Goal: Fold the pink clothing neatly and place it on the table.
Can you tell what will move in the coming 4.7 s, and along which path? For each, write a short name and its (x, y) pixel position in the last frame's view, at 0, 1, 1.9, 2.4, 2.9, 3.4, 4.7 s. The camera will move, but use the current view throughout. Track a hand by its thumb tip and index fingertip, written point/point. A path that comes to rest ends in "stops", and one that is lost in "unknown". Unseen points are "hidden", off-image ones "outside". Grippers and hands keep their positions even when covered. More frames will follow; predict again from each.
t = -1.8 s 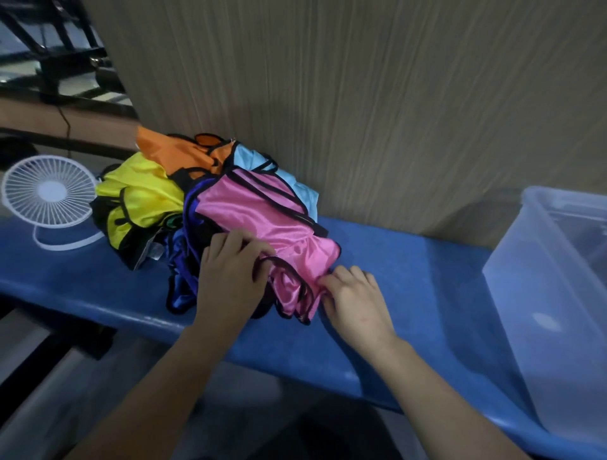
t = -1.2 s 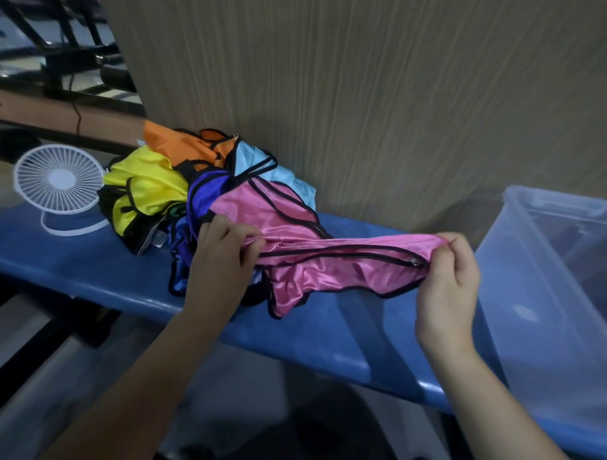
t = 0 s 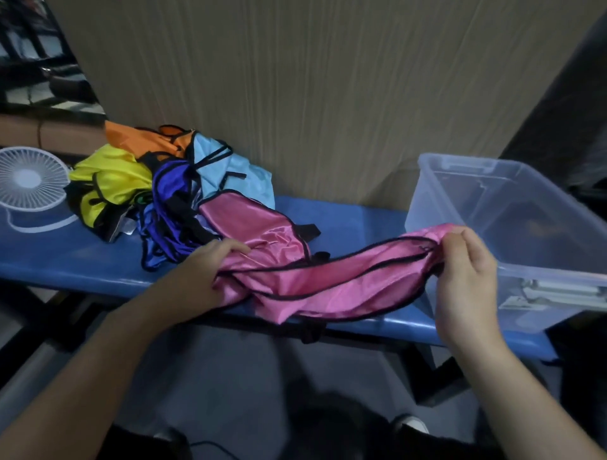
pink sports bib with black trim: (305, 268) (289, 295) (320, 388) hidden (313, 432) (268, 329) (257, 378)
left hand: (234, 290)/(251, 255) (210, 318)/(214, 296) (253, 266)/(257, 273) unknown
right hand: (447, 236)/(428, 246) (368, 249)/(371, 255) (403, 295)/(407, 299) unknown

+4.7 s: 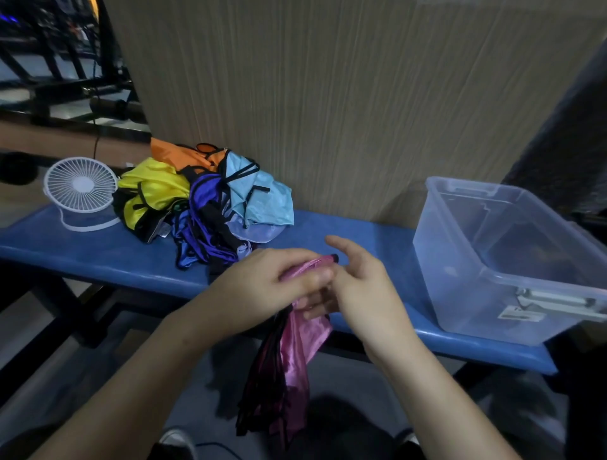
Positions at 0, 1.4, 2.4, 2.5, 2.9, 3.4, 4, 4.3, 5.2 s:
pink sports bib with black trim: (289, 346) (290, 337) (270, 338) (273, 338) (267, 337) (268, 339) (274, 336) (273, 336) (284, 325)
left hand: (331, 277)/(334, 273) (276, 242)/(292, 249) (270, 238)/(284, 249) (272, 240)/(286, 251) (270, 241)/(285, 252) (263, 236)/(275, 245) (258, 230)/(271, 238) (233, 218)/(246, 223) (233, 231)/(229, 220)
right hand: (326, 269)/(322, 234) (305, 315)/(315, 299) (287, 348)/(288, 309) (286, 349)/(286, 306) (297, 335)/(304, 328) (287, 349)/(283, 321) (300, 341)/(310, 330) (305, 345)/(314, 316) (335, 312)/(351, 303)

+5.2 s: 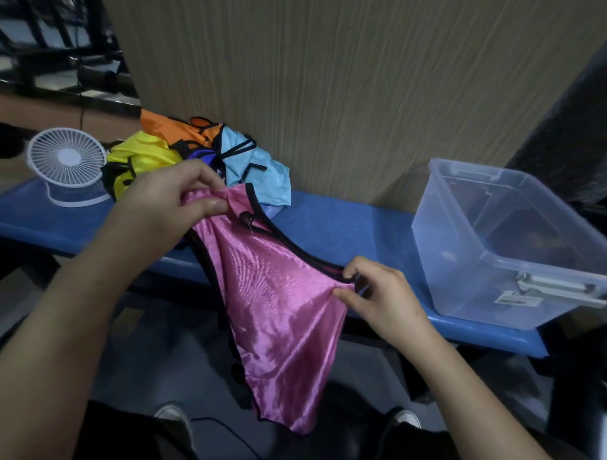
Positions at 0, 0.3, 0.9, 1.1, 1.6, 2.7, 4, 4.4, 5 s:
pink sports bib with black trim: (280, 305) (297, 303) (308, 260) (318, 221) (335, 165) (321, 186) (324, 197) (319, 229) (321, 243)
left hand: (228, 207)/(224, 195) (229, 199)/(233, 197) (279, 102)/(285, 96) (302, 42)/(308, 43) outside (326, 39)/(330, 36) (334, 60)/(336, 62) (337, 133)/(334, 138) (333, 300)/(335, 291)
right hand: (332, 294)/(349, 284) (340, 287)/(354, 275) (365, 229)/(368, 229) (374, 183)/(374, 180) (383, 112)/(381, 111) (374, 154)/(369, 146) (358, 160)/(357, 150) (361, 198)/(362, 189) (384, 254)/(367, 246)

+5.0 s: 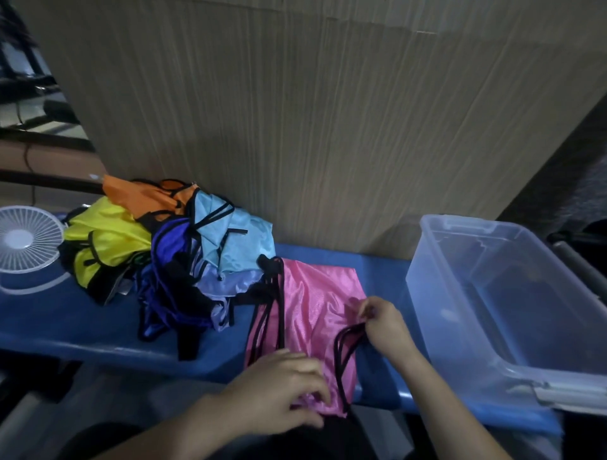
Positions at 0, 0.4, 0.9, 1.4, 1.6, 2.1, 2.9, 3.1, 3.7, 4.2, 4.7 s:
pink sports bib with black trim: (311, 327) (309, 336) (309, 334) (307, 334) (310, 337) (312, 333) (312, 333) (315, 335) (309, 341) (309, 345) (309, 336)
left hand: (329, 419)/(330, 398) (291, 273)/(277, 271) (286, 261)/(284, 251) (292, 272)/(287, 258) (300, 279)/(297, 260) outside/(301, 420) (335, 426)/(334, 425) (317, 339)/(315, 347) (294, 267)/(287, 261) (297, 270)/(288, 270) (294, 263)/(291, 256)
right hand: (381, 327)/(361, 321) (357, 280)/(360, 281) (349, 279)/(356, 270) (348, 281)/(352, 270) (353, 283)/(352, 268) (350, 278)/(351, 269) (346, 289)/(350, 281) (349, 286)/(351, 275) (346, 274)/(350, 267) (352, 282)/(348, 268) (357, 276)/(355, 262)

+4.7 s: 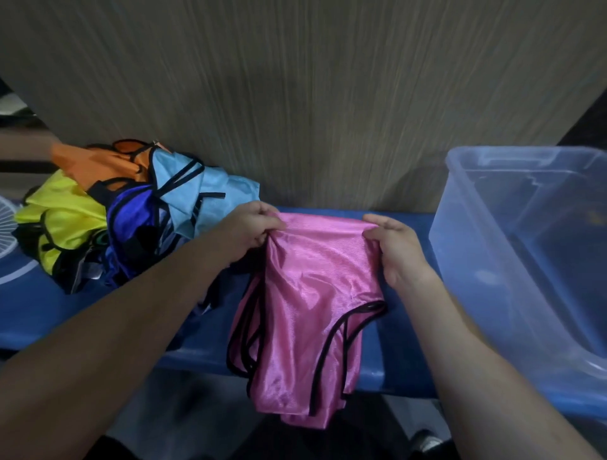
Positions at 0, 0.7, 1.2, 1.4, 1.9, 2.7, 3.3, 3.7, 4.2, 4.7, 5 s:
pink sports bib with black trim: (309, 313) (315, 306) (317, 281) (317, 258) (311, 274) (317, 303) (316, 299) (323, 322) (319, 325) (325, 330) (323, 331)
left hand: (285, 229)/(281, 220) (292, 238)/(274, 225) (294, 209)/(287, 201) (300, 192)/(291, 185) (280, 226)/(274, 218) (273, 328)/(274, 322) (293, 312)/(290, 284) (280, 307)/(279, 308) (287, 313)/(271, 294) (294, 325)/(281, 296) (310, 282)/(301, 281)
right hand: (366, 238)/(362, 220) (368, 226)/(377, 208) (375, 209)/(380, 202) (382, 201)/(381, 194) (383, 241)/(377, 233) (373, 342)/(366, 333) (339, 319)/(339, 278) (368, 302)/(399, 294) (357, 332)/(390, 326) (387, 316)/(392, 298) (392, 304)/(386, 284)

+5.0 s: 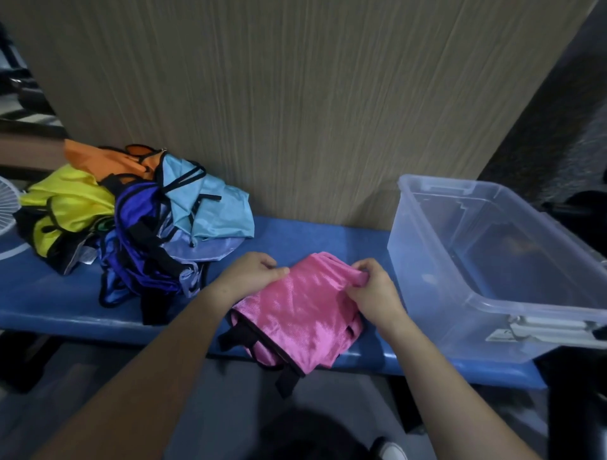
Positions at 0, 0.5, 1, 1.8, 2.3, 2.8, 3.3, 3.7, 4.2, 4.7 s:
pink sports bib with black trim: (299, 313) (295, 319) (289, 300) (296, 300) (299, 299) (303, 274) (298, 281) (296, 288) stops
left hand: (290, 270)/(281, 272) (306, 274)/(298, 275) (281, 259)/(280, 250) (289, 242)/(285, 249) (295, 258)/(292, 252) (295, 239)/(289, 227) (278, 261)/(282, 247) (259, 288)/(276, 285) (275, 287)/(276, 274) (270, 311)/(275, 284)
right hand: (356, 290)/(352, 274) (339, 307)/(343, 257) (330, 289)/(335, 296) (329, 262)/(330, 275) (326, 272)/(329, 268) (332, 252)/(331, 248) (328, 273)/(327, 262) (339, 291)/(324, 285) (303, 292)/(304, 262) (299, 308)/(296, 275)

